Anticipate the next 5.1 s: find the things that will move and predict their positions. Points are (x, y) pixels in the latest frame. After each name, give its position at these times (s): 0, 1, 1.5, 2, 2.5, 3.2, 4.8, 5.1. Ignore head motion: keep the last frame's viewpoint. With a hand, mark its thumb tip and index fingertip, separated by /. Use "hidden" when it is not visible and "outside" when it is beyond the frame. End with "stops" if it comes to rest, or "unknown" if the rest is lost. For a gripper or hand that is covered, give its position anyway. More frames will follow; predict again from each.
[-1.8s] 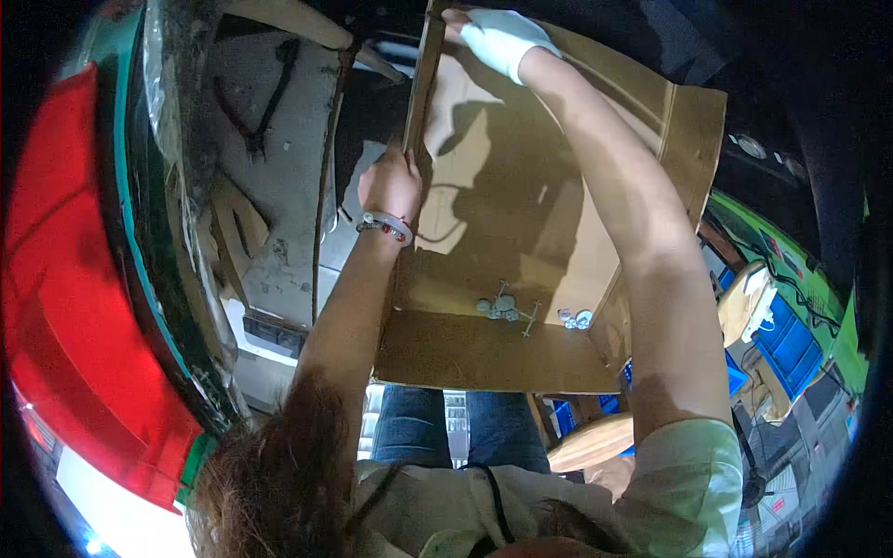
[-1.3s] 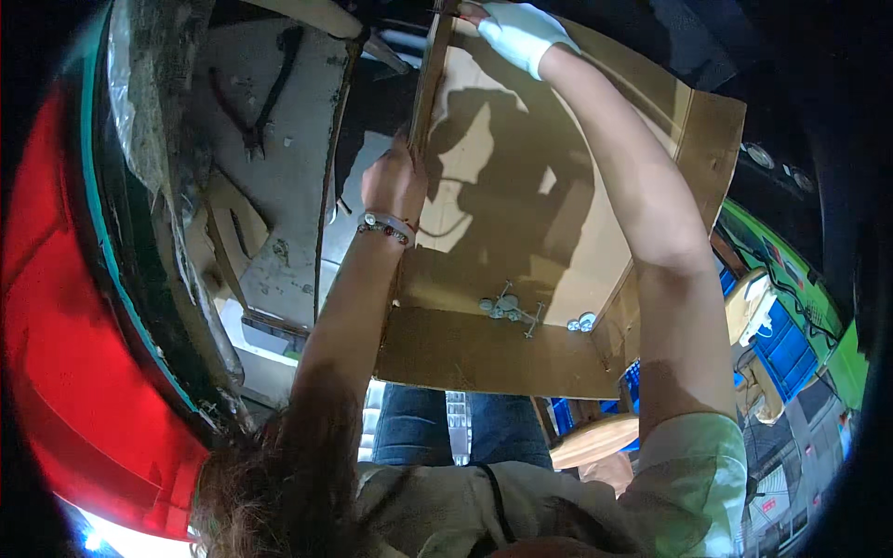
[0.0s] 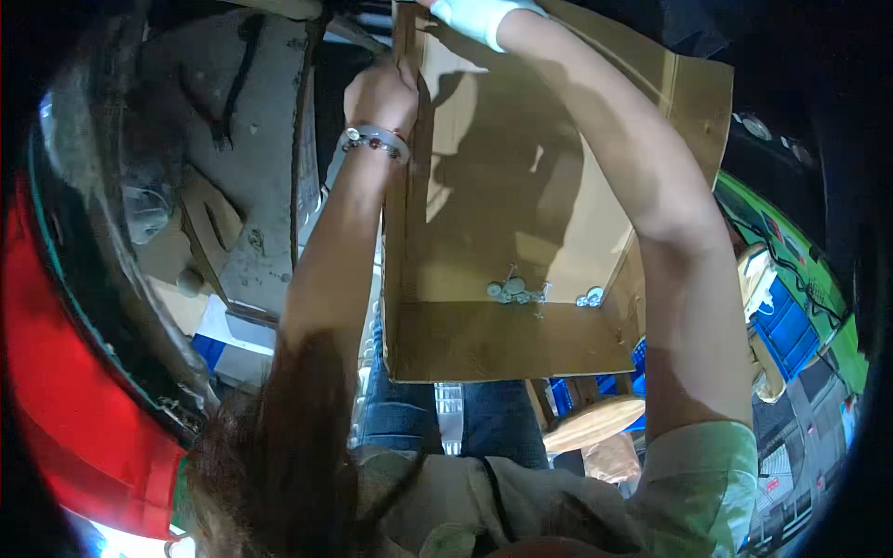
red and black utility knife: hidden (420, 20) (430, 22) (442, 28) (429, 31) (429, 36) (438, 43) (434, 42)
left hand: (408, 59)/(395, 77) (393, 73)/(383, 92) (393, 75)/(383, 93) (397, 79)/(385, 98) (403, 79)/(385, 97) (405, 80)/(382, 96) (412, 83)/(396, 92) (403, 89)/(391, 92)
right hand: outside/(446, 7) (425, 24)/(434, 33) (450, 33)/(468, 36) (460, 44)/(475, 43) (445, 41)/(459, 41) (430, 42)/(451, 44) (443, 45)/(458, 49) (438, 52)/(453, 53)

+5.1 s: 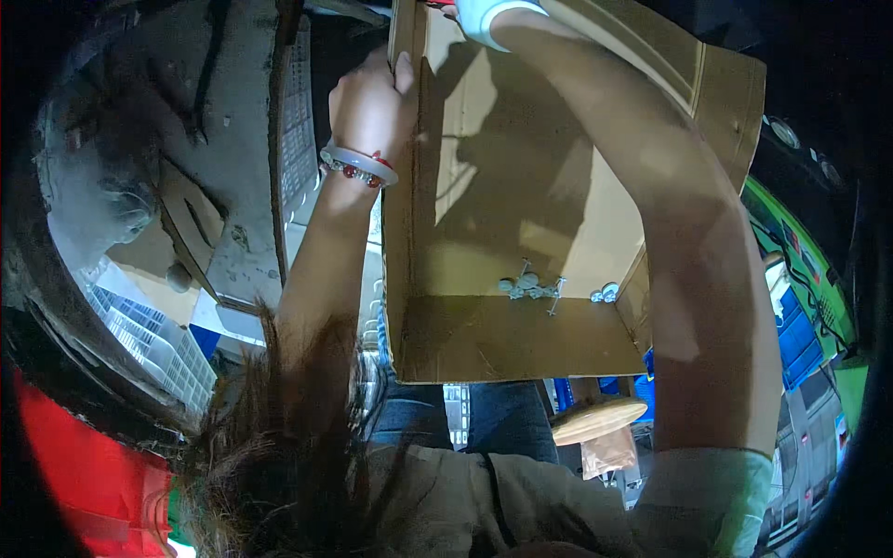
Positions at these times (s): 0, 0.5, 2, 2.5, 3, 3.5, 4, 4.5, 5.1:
open brown cardboard box: (539, 195) (540, 195) (538, 200) (557, 202) (534, 202) (528, 190) (553, 198) (613, 274) (633, 319)
red and black utility knife: (442, 4) (439, 4) (440, 6) outside (450, 5) (438, 1) outside outside (564, 60)
left hand: (403, 56)/(389, 60) (409, 58)/(383, 71) (405, 70)/(389, 78) (413, 78)/(395, 76) (431, 101)/(405, 68) (399, 101)/(417, 116) (394, 41)/(441, 51) (558, 155)/(470, 28) (352, 233)/(324, 126)
right hand: (446, 14)/(465, 17) (451, 15)/(462, 14) (455, 26)/(466, 18) (492, 16)/(504, 13) (484, 24)/(485, 21) (471, 10)/(477, 13) outside outside/(523, 31) outside

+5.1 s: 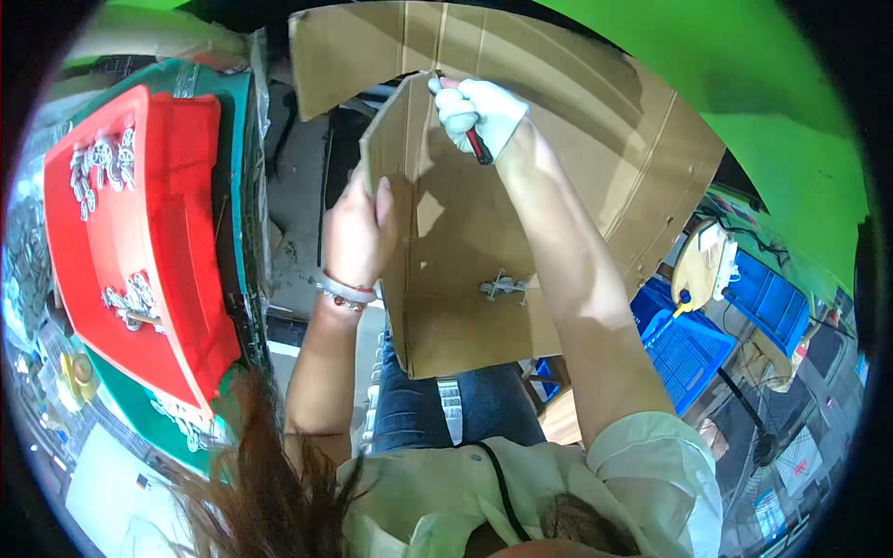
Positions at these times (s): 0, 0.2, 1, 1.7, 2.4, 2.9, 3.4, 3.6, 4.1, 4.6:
open brown cardboard box: (502, 206) (512, 208) (517, 207) (515, 203) (521, 205) (526, 210) (524, 208) (525, 207) (536, 204) (516, 207)
red and black utility knife: (465, 123) (468, 119) (484, 109) (549, 127) (517, 86) (553, 92) (595, 107) (616, 111) (655, 124) (662, 143)
left hand: (388, 183)/(380, 150) (394, 182)/(385, 147) (407, 44)/(378, 55) (389, 50)/(368, 58) (399, 68)/(380, 78) (405, 74)/(382, 78) (392, 87)/(370, 82) (384, 99)/(365, 92) (374, 110)/(361, 98) (366, 101)/(353, 99)
right hand: (446, 86)/(441, 86) (449, 84)/(435, 81) (448, 70)/(433, 79) (513, 88)/(498, 98) (520, 91)/(541, 101) (554, 101)/(574, 103) (598, 110)/(613, 116) (620, 119)/(636, 125) (656, 132)/(663, 132) (667, 156)/(674, 157)

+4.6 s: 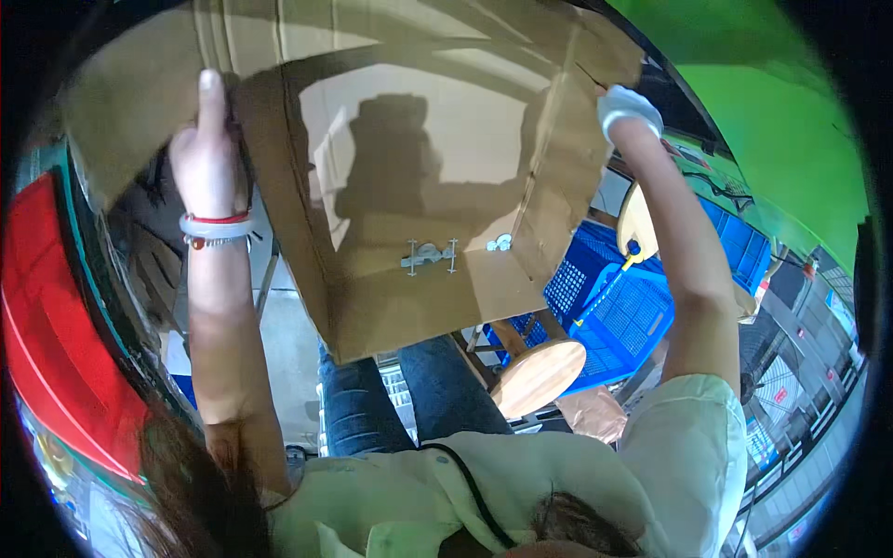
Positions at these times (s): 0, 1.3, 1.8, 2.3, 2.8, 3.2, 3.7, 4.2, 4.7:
open brown cardboard box: (421, 174) (401, 185) (392, 184) (387, 189) stops
red and black utility knife: (603, 86) (549, 227) (575, 89) (572, 88) (576, 83) (573, 80) (573, 78) (568, 76) hidden
left hand: (223, 84)/(218, 85) (287, 180)/(277, 153) (411, 187)/(399, 157) stops
right hand: (610, 100)/(618, 100) (542, 226)/(551, 215) (571, 93)/(574, 91) (570, 84)/(577, 99) (576, 81)/(582, 94) (566, 77)/(578, 85) (569, 72)/(578, 83) (565, 74)/(575, 88) (556, 89)/(559, 89)

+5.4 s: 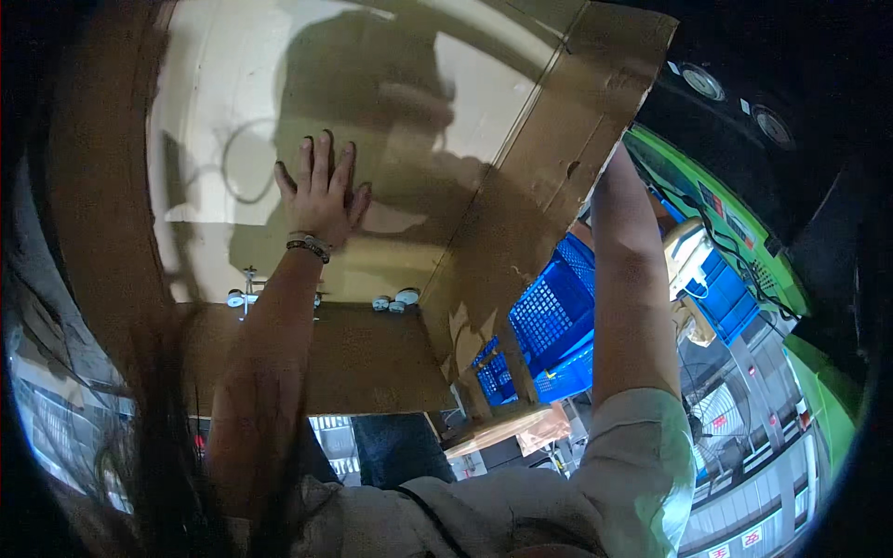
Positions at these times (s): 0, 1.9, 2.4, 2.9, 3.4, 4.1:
open brown cardboard box: (321, 188) (328, 220) (329, 232) (359, 228) (430, 242) (327, 261)
left hand: (363, 188)/(351, 144) (551, 309)/(550, 247) (543, 347)/(555, 288) (553, 398)/(574, 344) (610, 389)/(622, 328) (144, 331)/(113, 317)
right hand: (554, 68)/(565, 65) (588, 98)/(591, 93) (595, 68)/(600, 68) (639, 148)/(624, 137) (650, 164)/(648, 160) (508, 355)/(548, 328)

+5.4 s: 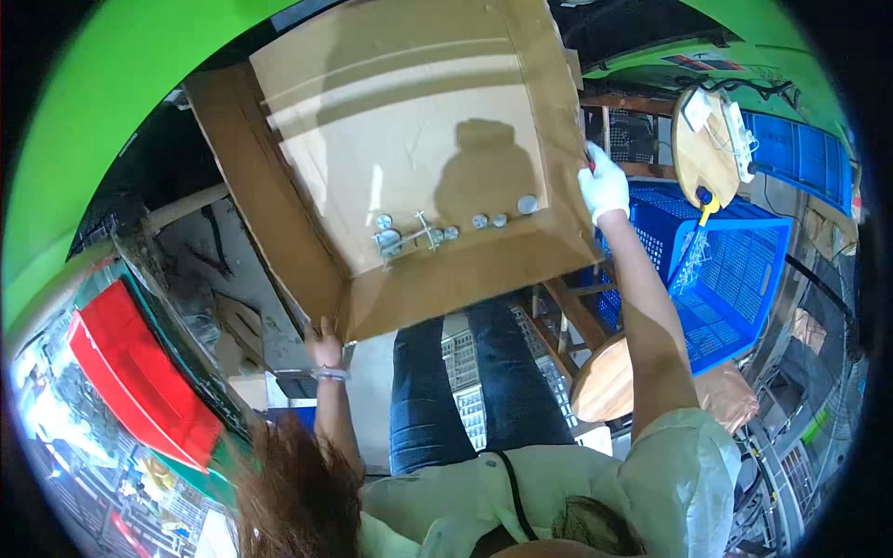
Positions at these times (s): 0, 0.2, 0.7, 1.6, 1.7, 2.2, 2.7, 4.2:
open brown cardboard box: (407, 167) (428, 161) (430, 126) (418, 68) (414, 49) (400, 34) (453, 34) (374, 2)
red and black utility knife: (589, 159) (606, 163) (600, 98) (599, 99) (623, 116) (559, 223) (546, 109) (578, 230)
left hand: (328, 323)/(319, 321) (343, 308)/(334, 307) (311, 247)/(305, 239) (363, 139)/(373, 131) (365, 124)/(370, 114) (343, 119)/(354, 109) (362, 121)/(379, 110) (354, 81)/(365, 71)
right hand: (584, 170)/(588, 149) (599, 166)/(606, 148) (596, 104)/(599, 84) (580, 94)/(578, 99) (602, 105)/(594, 112) (550, 210)/(539, 212) (546, 90)/(543, 100) (575, 223)/(573, 224)

